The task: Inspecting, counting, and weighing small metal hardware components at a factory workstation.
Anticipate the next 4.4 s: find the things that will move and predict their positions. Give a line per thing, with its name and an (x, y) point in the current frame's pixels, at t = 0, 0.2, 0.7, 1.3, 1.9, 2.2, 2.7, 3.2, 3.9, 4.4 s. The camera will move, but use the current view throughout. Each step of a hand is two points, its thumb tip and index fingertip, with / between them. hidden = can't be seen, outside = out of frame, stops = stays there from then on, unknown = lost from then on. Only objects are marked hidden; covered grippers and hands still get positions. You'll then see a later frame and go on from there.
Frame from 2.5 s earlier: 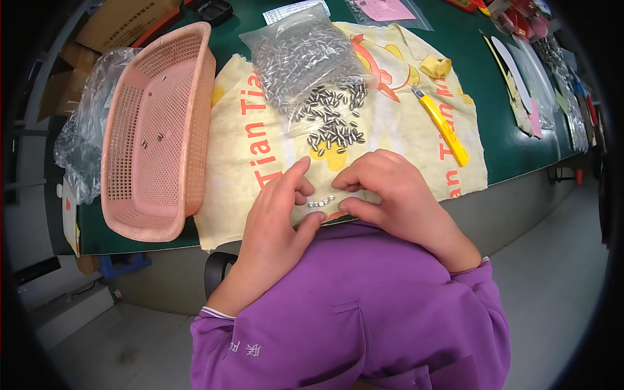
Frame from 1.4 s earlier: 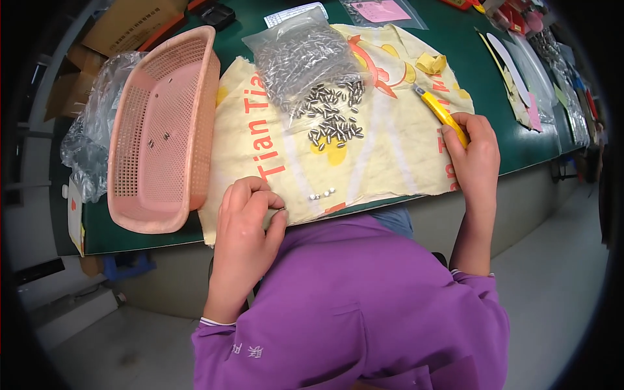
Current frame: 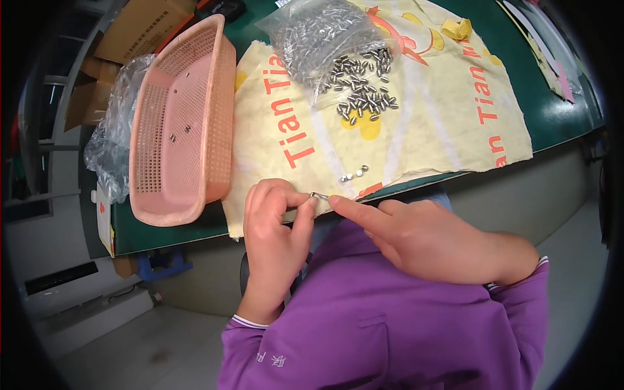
yellow utility knife: (330, 198) (332, 196) (457, 76) (475, 94) stops
small group of metal pins: (354, 175) (354, 175) (354, 175) (344, 164) (291, 173) hidden hidden hidden hidden hidden
single metal pin: (313, 195) (310, 194) (329, 177) hidden hidden hidden hidden hidden hidden hidden
single metal pin: hidden hidden hidden hidden hidden hidden hidden hidden (351, 93) (423, 75)
left hand: (309, 201)/(301, 203) (303, 201)/(296, 201) (331, 185)/(331, 170) (330, 163)/(327, 157) (280, 170)/(284, 158) (142, 121)/(139, 107) (346, 223)/(354, 188) (334, 160)/(336, 133) (341, 126)/(335, 82) (339, 129)/(337, 96)
right hand: (378, 238)/(340, 201) (379, 235)/(347, 194) (451, 106)/(449, 83) (363, 172)/(359, 159) (393, 146)/(382, 123) (414, 175)/(399, 164) (415, 154)/(401, 135) (383, 123)/(373, 108) (363, 100)/(357, 91) (432, 77)/(405, 59)

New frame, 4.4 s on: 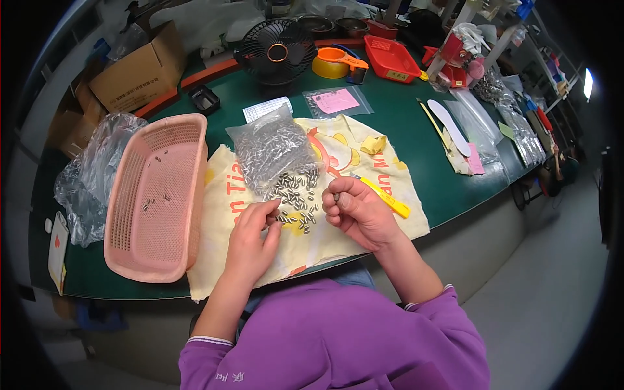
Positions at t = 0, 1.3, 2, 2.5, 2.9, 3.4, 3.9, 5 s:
single metal pin: (336, 197) (544, 177) (522, 155) (439, 138) (421, 151) hidden hidden hidden
left hand: (278, 225)/(279, 202) (257, 250)/(264, 239) (257, 246)/(259, 235) (260, 249)/(266, 239) (259, 253)/(264, 242) (285, 238)/(276, 196) (293, 242)/(294, 228) (292, 249)/(293, 236)
right hand: (343, 197)/(328, 184) (542, 180)/(544, 179) (518, 160)/(518, 152) (440, 143)/(439, 138) (437, 160)/(435, 141) (316, 233)/(312, 221) (316, 239)/(311, 228) (318, 244)/(314, 234)

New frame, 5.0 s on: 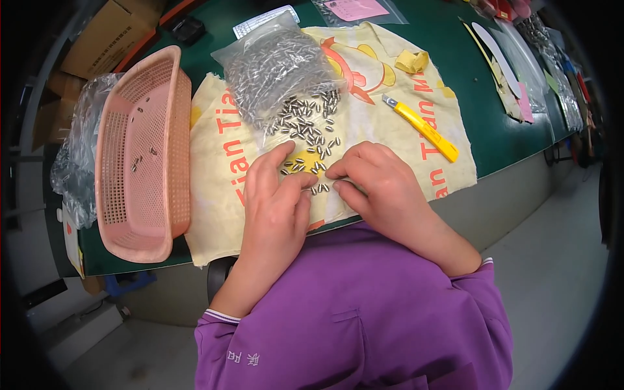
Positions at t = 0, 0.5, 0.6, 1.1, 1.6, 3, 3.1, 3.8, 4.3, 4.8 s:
small group of metal pins: (320, 188) (321, 187) (323, 187) (329, 186) (330, 190) (322, 195) (321, 195) (324, 202) stops
left hand: (307, 195)/(308, 181) (310, 198)/(303, 188) (311, 200)/(303, 190) (318, 205)/(313, 190) (317, 202)/(316, 187) (305, 209)/(299, 199) (304, 209)/(300, 198) (311, 211)/(310, 201) (313, 213)/(311, 200) (314, 215)/(315, 205)
right hand: (341, 190)/(335, 178) (340, 191)/(344, 182) (343, 191)/(344, 182) (348, 188)/(345, 176) (346, 192)/(340, 180) (339, 198)/(341, 191) (338, 199)/(341, 191) (333, 206)/(332, 197) (335, 209)/(334, 198) (336, 210)/(338, 199)

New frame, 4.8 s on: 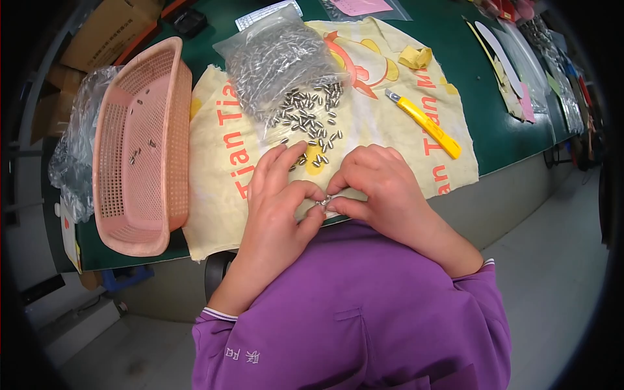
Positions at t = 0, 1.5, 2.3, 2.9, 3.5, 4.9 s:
small group of metal pins: hidden hidden (322, 177) (323, 184) (322, 184) (320, 191)
left hand: (314, 209)/(316, 199) (147, 181)/(130, 162) (309, 188)/(313, 142) (311, 193)/(313, 145) (297, 193)/(295, 140) (300, 212)/(287, 168)
right hand: (337, 204)/(339, 194) (349, 145)/(343, 133) (344, 183)/(338, 171) (339, 191)/(342, 178) (338, 192)/(335, 178) (339, 196)/(343, 187)

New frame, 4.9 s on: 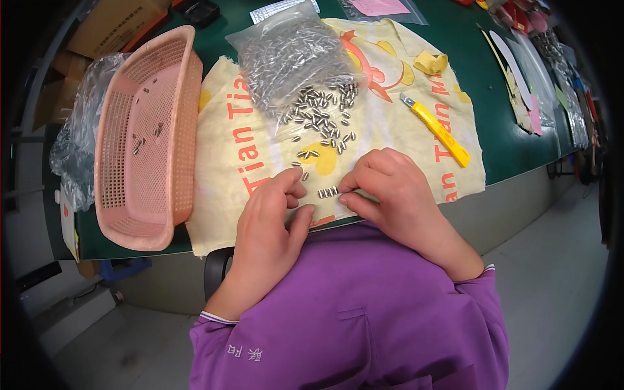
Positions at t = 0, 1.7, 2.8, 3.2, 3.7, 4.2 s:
small group of metal pins: (329, 192) (326, 194) (328, 201) (327, 199) (212, 197) hidden
left hand: (307, 212)/(297, 167) (312, 205)/(305, 147) (318, 208)/(314, 148) (316, 203)/(312, 156) (215, 195)/(223, 177) (275, 178)/(270, 144)
right hand: (348, 198)/(353, 189) (344, 197)/(345, 187) (342, 206)/(341, 195) (339, 204)/(341, 195) (355, 186)/(355, 168) (326, 162)/(324, 150)

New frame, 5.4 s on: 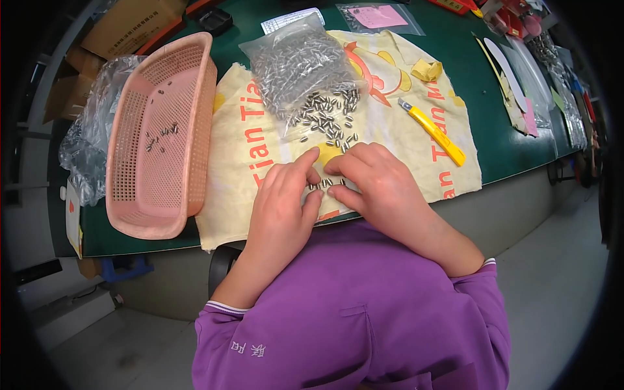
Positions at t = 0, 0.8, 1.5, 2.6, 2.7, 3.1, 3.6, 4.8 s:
yellow utility knife: (434, 132) (434, 132) (434, 132) (397, 216) (399, 213) (376, 202) (376, 199) (449, 131)
left hand: (313, 194)/(317, 149) (311, 196)/(308, 147) (328, 192)/(333, 144) (340, 195)/(340, 187) (339, 195)/(339, 189) (337, 194)/(335, 193) (339, 194)/(338, 194) (317, 199)/(325, 157)
right hand: (339, 190)/(339, 177) (355, 164)/(361, 156) (353, 190)/(358, 182) (401, 232)/(398, 199) (398, 235)/(399, 194) (392, 241)/(382, 205) (397, 241)/(381, 205) (344, 197)/(348, 185)

